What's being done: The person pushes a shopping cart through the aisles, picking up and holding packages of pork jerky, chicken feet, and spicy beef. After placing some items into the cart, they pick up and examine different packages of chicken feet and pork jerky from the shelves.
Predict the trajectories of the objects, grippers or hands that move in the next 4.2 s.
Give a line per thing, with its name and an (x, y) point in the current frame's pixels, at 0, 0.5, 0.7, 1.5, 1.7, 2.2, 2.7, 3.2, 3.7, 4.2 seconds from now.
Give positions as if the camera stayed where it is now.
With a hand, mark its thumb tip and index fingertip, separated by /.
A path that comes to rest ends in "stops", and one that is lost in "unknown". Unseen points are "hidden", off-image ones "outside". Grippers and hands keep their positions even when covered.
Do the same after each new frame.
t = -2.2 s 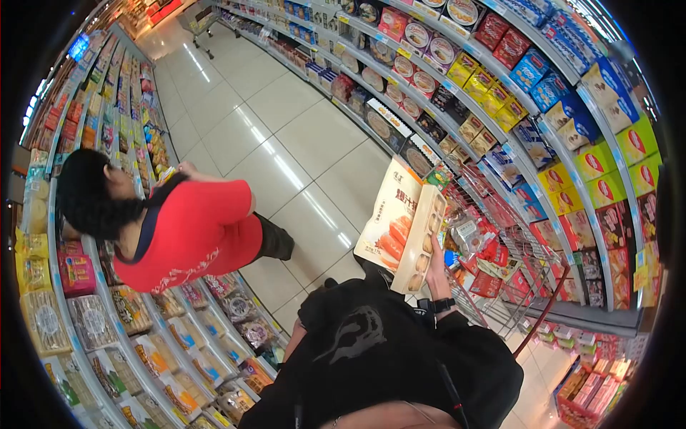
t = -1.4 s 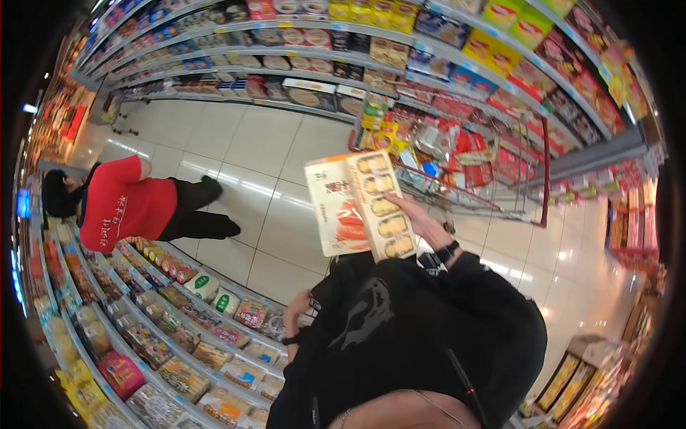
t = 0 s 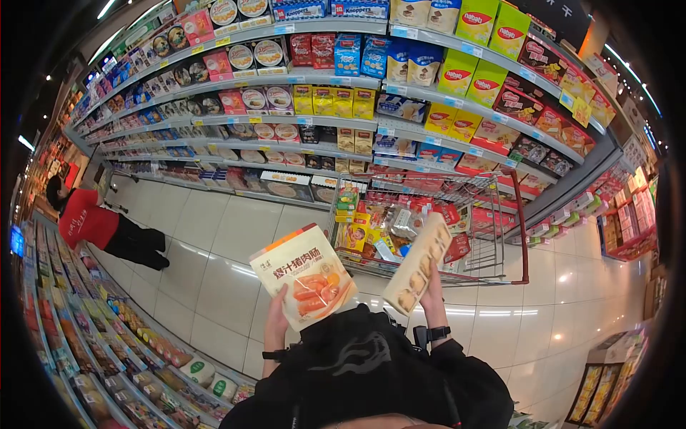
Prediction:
cream pork sausage pouch: (304, 277) (298, 274) (292, 280) (259, 306) (250, 314) (266, 318) (291, 316) (390, 354) (405, 356) (441, 313)
long cream box of pastries: (418, 264) (334, 267) (318, 276) (290, 295) (296, 298) (311, 305) (330, 319) (431, 386) (440, 401) (470, 371)
left hand: (286, 285)/(291, 280) (293, 273)/(302, 270) (290, 279)/(301, 276) (255, 308)/(267, 302) (247, 316)/(259, 309) (264, 324)/(273, 314) (285, 324)/(297, 317) (369, 350)/(377, 344) (392, 354)/(399, 349) (429, 306)/(433, 303)
right hand: (430, 261)/(420, 254) (338, 258)/(342, 246) (324, 276)/(328, 254) (291, 289)/(295, 265) unknown

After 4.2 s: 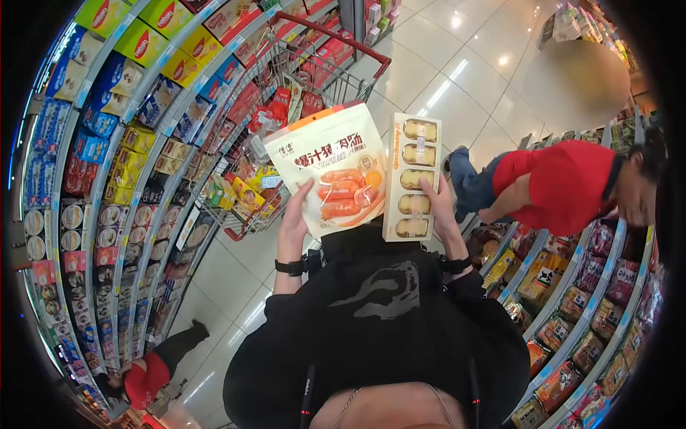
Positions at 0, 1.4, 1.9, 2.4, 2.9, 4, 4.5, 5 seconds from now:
cream pork sausage pouch: (330, 172) (410, 54) (375, 93) (346, 145) (281, 233) (211, 214) (261, 155) (273, 155)
long cream box of pastries: (413, 178) (458, 41) (416, 40) (376, 56) (271, 123) (257, 170) (235, 162) hidden
left hand: (310, 182)/(316, 173) (395, 50)/(400, 56) (362, 108)/(365, 103) (331, 168)/(335, 159) (272, 262)/(276, 248) (203, 234)/(212, 228) (246, 162)/(257, 155) (269, 166)/(273, 162)
right hand: (421, 180)/(421, 168) (464, 43)/(453, 49) (416, 37)/(410, 42) (387, 55)/(376, 53) (279, 117)/(272, 106) (272, 170)/(268, 164) (313, 127)/(310, 121) (363, 55)/(360, 42)

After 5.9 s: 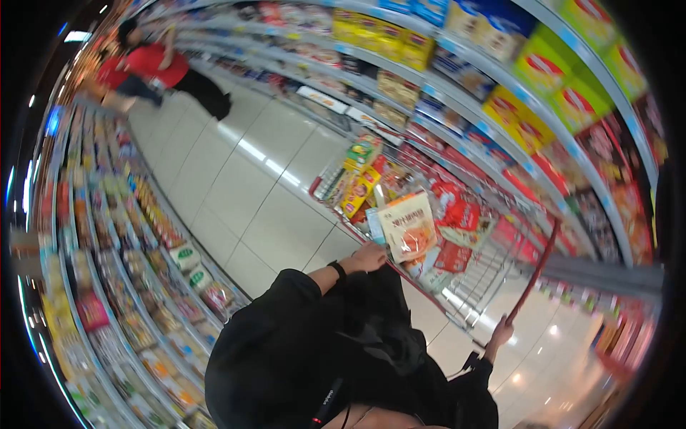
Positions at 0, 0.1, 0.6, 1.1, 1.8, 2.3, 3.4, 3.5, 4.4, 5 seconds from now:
wire shopping cart with red handle: (429, 225) (431, 225) (428, 223) (432, 236) (419, 249) (430, 246) (519, 258) (526, 263) (567, 279) (587, 277)
left hand: (385, 262)/(383, 257) (385, 265)/(383, 259) (389, 274)/(392, 261) (393, 291)/(397, 271) (378, 276)/(385, 273) (385, 253)/(391, 254) (491, 258)/(492, 256) (499, 262)/(500, 260) (554, 290)/(553, 288) (581, 287)/(580, 285)
right hand: (505, 315)/(503, 323) (505, 314)/(504, 321) (506, 314)/(505, 321) (508, 309)/(508, 314) (472, 347)/(468, 355) (458, 348)/(453, 355) (528, 346)/(522, 351) (534, 348)/(529, 353) (579, 346)/(575, 350) (600, 330)/(598, 334)

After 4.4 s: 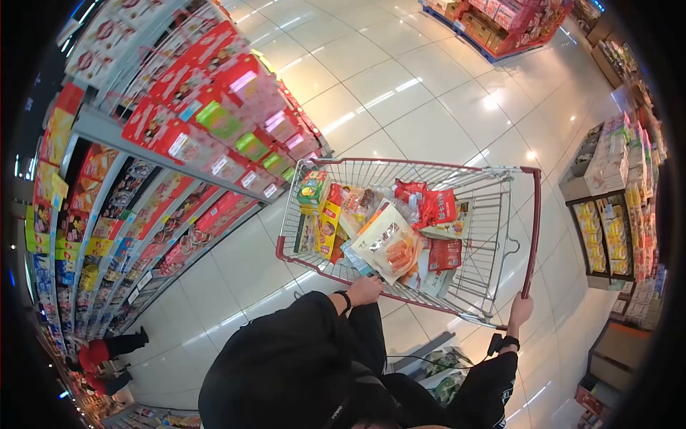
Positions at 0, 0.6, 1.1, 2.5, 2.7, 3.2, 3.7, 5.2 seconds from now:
wire shopping cart with red handle: (402, 234) (453, 155) (463, 94) (413, 8) outside outside outside outside
left hand: (377, 292)/(376, 288) (443, 207)/(441, 205) (460, 137)/(457, 136) (424, 24)/(418, 23) (431, 25)/(425, 24) (407, 19)/(403, 21) outside outside
right hand: (522, 292)/(521, 297) (559, 189)/(560, 195) (556, 119)/(558, 125) (447, 15)/(441, 13) (448, 21)/(446, 19) (431, 6)/(432, 6) outside outside

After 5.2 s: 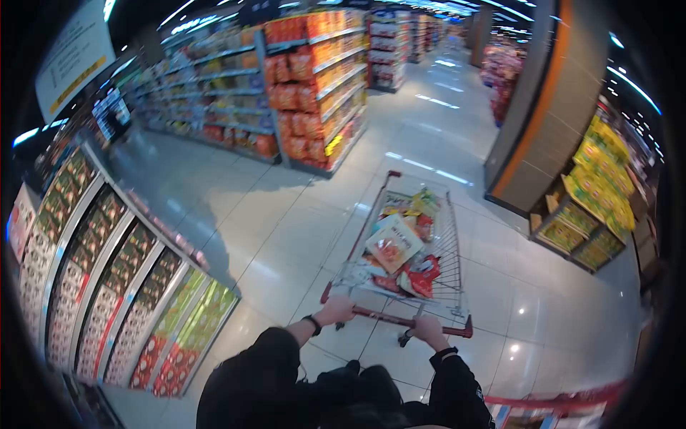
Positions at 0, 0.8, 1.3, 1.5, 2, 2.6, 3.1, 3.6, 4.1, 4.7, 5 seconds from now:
wire shopping cart with red handle: (404, 249) (415, 145) (415, 111) (413, 100) (424, 82) (422, 64) (429, 57) (433, 53) (439, 50) (447, 46) (448, 44)
left hand: (352, 314)/(348, 310) (393, 176)/(390, 176) (400, 134)/(398, 134) (401, 121)/(399, 121) (409, 100)/(406, 99) (409, 76)/(408, 76) (416, 66)/(414, 66) (421, 60)/(420, 60) (429, 56)/(428, 55) (437, 50)/(436, 49) (438, 48)/(438, 47)
right hand: (413, 330)/(417, 325) (435, 183)/(438, 183) (433, 139)/(436, 139) (432, 126)/(435, 126) (437, 104)/(438, 104) (432, 78)/(433, 80) (435, 68)/(436, 69) (439, 62)/(439, 63) (445, 58)/(446, 58) (450, 53)/(451, 54) (451, 50)/(452, 51)

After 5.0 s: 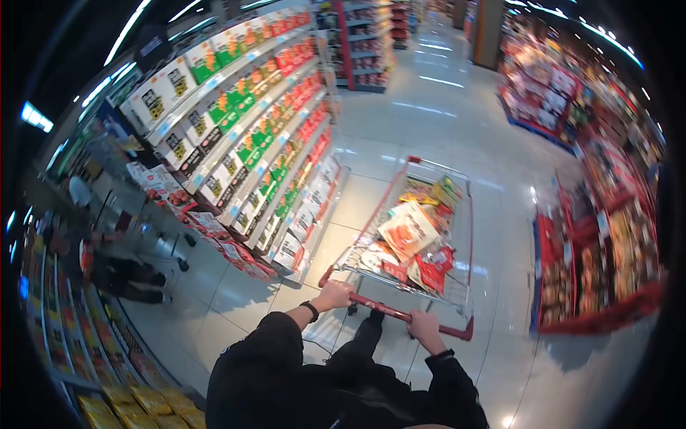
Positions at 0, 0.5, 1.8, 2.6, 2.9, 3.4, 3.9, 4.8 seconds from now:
wire shopping cart with red handle: (412, 241) (429, 165) (418, 77) (392, 59) (381, 54) (366, 50) (345, 48) (311, 52)
left hand: (349, 299)/(348, 294) (385, 211)/(384, 207) (415, 101)/(413, 101) (398, 75)/(396, 75) (387, 68)/(386, 69) (373, 59)/(371, 60) (358, 53)/(357, 53) (326, 49)/(327, 48)
right hand: (408, 321)/(413, 319) (437, 228)/(441, 225) (443, 100)/(444, 101) (418, 73)/(418, 74) (406, 65)/(406, 66) (388, 57)/(388, 58) (370, 51)/(369, 51) (341, 48)/(339, 48)

